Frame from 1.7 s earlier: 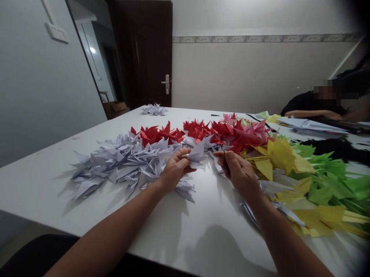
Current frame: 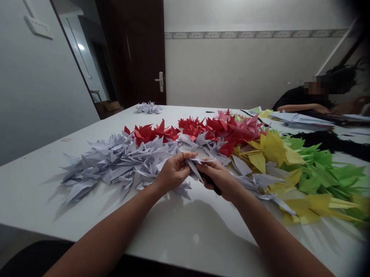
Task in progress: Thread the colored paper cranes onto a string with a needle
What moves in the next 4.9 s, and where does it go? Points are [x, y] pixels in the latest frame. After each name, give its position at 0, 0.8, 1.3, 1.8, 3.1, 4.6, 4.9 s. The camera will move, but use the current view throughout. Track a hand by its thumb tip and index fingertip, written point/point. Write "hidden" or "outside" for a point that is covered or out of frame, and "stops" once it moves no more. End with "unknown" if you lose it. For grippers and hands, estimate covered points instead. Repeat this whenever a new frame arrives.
black-handled pointed tool: [211, 183] [209, 183] [230, 156] [225, 160] [209, 167] [204, 168] [208, 160]
white paper crane: [194, 166] [186, 150] [168, 144] hidden hidden hidden hidden
white paper crane: hidden hidden [217, 163] [214, 162] [192, 149] [197, 161] [191, 145]
left hand: [193, 169]/[196, 157] [187, 154]/[186, 154] [161, 143]/[166, 137] [168, 148]/[175, 140] [184, 151]/[181, 144] [188, 159]/[190, 154] [179, 149]/[177, 141]
right hand: [195, 164]/[199, 168] [193, 168]/[192, 167] [220, 157]/[224, 157] [220, 162]/[220, 165] [205, 158]/[202, 161] [203, 167]/[193, 166] [202, 163]/[197, 153]

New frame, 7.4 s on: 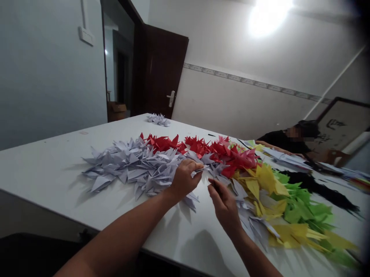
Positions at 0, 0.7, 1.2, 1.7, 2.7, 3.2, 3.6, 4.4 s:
black-handled pointed tool: [215, 187] [214, 187] [216, 185] [220, 184] [220, 185] [217, 186] [230, 180] [224, 185]
white paper crane: [198, 171] [204, 176] [207, 171] [206, 166] [209, 173] [212, 175] [193, 168] hidden
left hand: [199, 171]/[204, 169] [202, 176]/[209, 173] [204, 174]/[206, 167] [206, 169]/[199, 157] [210, 171]/[209, 164] [212, 172]/[208, 164] [201, 170]/[198, 162] [212, 186]/[215, 184]
right hand: [210, 185]/[209, 179] [207, 185]/[205, 183] [212, 184]/[209, 178] [213, 184]/[210, 176] [214, 182]/[210, 180] [211, 183]/[207, 181] [224, 178]/[223, 175] [224, 188]/[223, 186]

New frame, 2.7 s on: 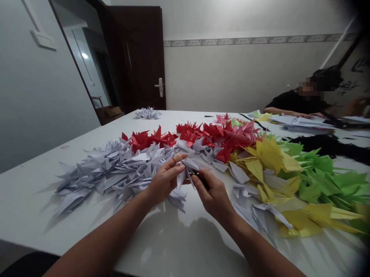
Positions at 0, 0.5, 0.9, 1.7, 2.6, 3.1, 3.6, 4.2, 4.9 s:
black-handled pointed tool: [202, 179] [201, 181] [220, 168] [218, 173] [204, 178] [199, 178] [200, 184] [203, 182] [207, 173]
white paper crane: [187, 167] [192, 169] [170, 164] hidden hidden hidden hidden hidden hidden
white paper crane: hidden hidden hidden [212, 170] [190, 165] [187, 171] [184, 174] [176, 162] [177, 159]
left hand: [185, 166]/[188, 155] [188, 167]/[188, 156] [180, 165]/[176, 155] [193, 182]/[197, 179] [188, 174]/[185, 157] [184, 175]/[187, 159] [186, 176]/[189, 162] [188, 167]/[188, 163] [190, 168]/[186, 163]
right hand: [194, 178]/[190, 175] [193, 178]/[189, 176] [213, 167]/[213, 163] [218, 177]/[218, 174] [193, 178]/[193, 179] [191, 179]/[190, 185] [191, 182]/[188, 183] [193, 180]/[190, 178] [198, 174]/[196, 170]

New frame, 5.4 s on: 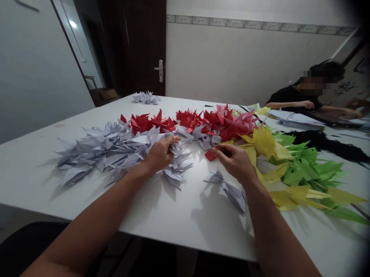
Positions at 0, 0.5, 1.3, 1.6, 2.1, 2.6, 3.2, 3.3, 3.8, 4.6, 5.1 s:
black-handled pointed tool: [224, 152] [225, 164] [211, 164] [200, 178] [202, 174] [205, 171] [193, 163] [197, 161] [231, 154] [230, 151] [215, 157]
white paper crane: [216, 178] [214, 176] [191, 142] [183, 138] [192, 146] [181, 135] [184, 138] [183, 133] hidden hidden hidden
white paper crane: hidden hidden hidden [232, 156] [232, 156] [232, 156] [232, 156] [232, 156] [228, 156] [214, 146] [197, 147]
left hand: [170, 152]/[181, 139] [176, 149]/[185, 144] [190, 153]/[187, 138] [186, 147]/[178, 136] [190, 152]/[184, 140] [182, 142]/[179, 141] [183, 141]/[178, 140] [181, 141]/[178, 139] [170, 144]/[177, 140] [191, 159]/[195, 148] [190, 160]/[189, 140]
right hand: [213, 149]/[213, 151] [217, 171]/[217, 169] [203, 150]/[200, 156] [190, 162]/[187, 168] [192, 156]/[191, 164] [197, 154]/[191, 159] [187, 163]/[185, 168] [187, 163]/[187, 165] [228, 160]/[232, 157] [215, 150]/[217, 151] [203, 153]/[201, 158]

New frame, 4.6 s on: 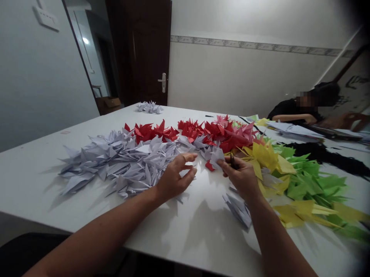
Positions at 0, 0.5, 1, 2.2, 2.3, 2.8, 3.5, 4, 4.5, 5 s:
black-handled pointed tool: [233, 162] [218, 168] [207, 173] [202, 172] [203, 175] [218, 167] [209, 149] [212, 156] [208, 172] [207, 168]
white paper crane: [217, 157] [200, 158] [195, 166] [194, 152] [191, 151] hidden hidden hidden hidden hidden
white paper crane: hidden hidden hidden hidden hidden hidden [201, 149] [190, 149] [190, 156] [194, 161]
left hand: [194, 170]/[198, 159] [193, 171]/[192, 151] [187, 168]/[190, 148] [194, 161]/[190, 153] [191, 159]/[188, 150] [173, 156]/[181, 151] [177, 158]/[185, 154] [183, 160]/[184, 145] [186, 162]/[187, 143] [185, 163]/[192, 146]
right hand: [218, 161]/[219, 162] [206, 164]/[204, 169] [199, 172]/[194, 172] [197, 176]/[192, 171] [197, 176]/[192, 170] [207, 165]/[207, 165] [207, 152]/[208, 149] [205, 152]/[203, 150] [199, 167]/[195, 164] [200, 165]/[198, 174]

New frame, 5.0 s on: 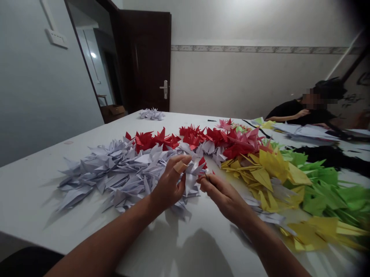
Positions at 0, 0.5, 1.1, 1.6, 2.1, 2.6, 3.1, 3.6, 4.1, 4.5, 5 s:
black-handled pointed tool: [210, 182] [208, 185] [204, 186] [210, 173] [209, 174] [208, 171] [207, 183] [218, 181] [211, 185] [207, 184] [207, 184]
white paper crane: [194, 174] [199, 176] [189, 161] hidden hidden hidden hidden hidden hidden hidden hidden
white paper crane: hidden hidden hidden hidden hidden [196, 181] [192, 183] [201, 185] [197, 178] [190, 165] [195, 168]
left hand: [186, 176]/[191, 159] [190, 180]/[205, 171] [187, 167]/[181, 155] [174, 167]/[183, 162] [183, 170]/[189, 164] [186, 173]/[192, 168] [187, 172]/[194, 170] [194, 184]/[201, 181] [195, 184]/[201, 171] [187, 171]/[187, 159] [188, 175]/[190, 163]
right hand: [201, 179]/[199, 189] [196, 182]/[202, 197] [196, 185]/[198, 198] [204, 174]/[204, 172] [202, 173]/[200, 168] [203, 171]/[203, 170] [198, 178]/[195, 177] [211, 182]/[206, 177] [202, 181]/[199, 179] [199, 184]/[194, 180] [198, 184]/[193, 178]

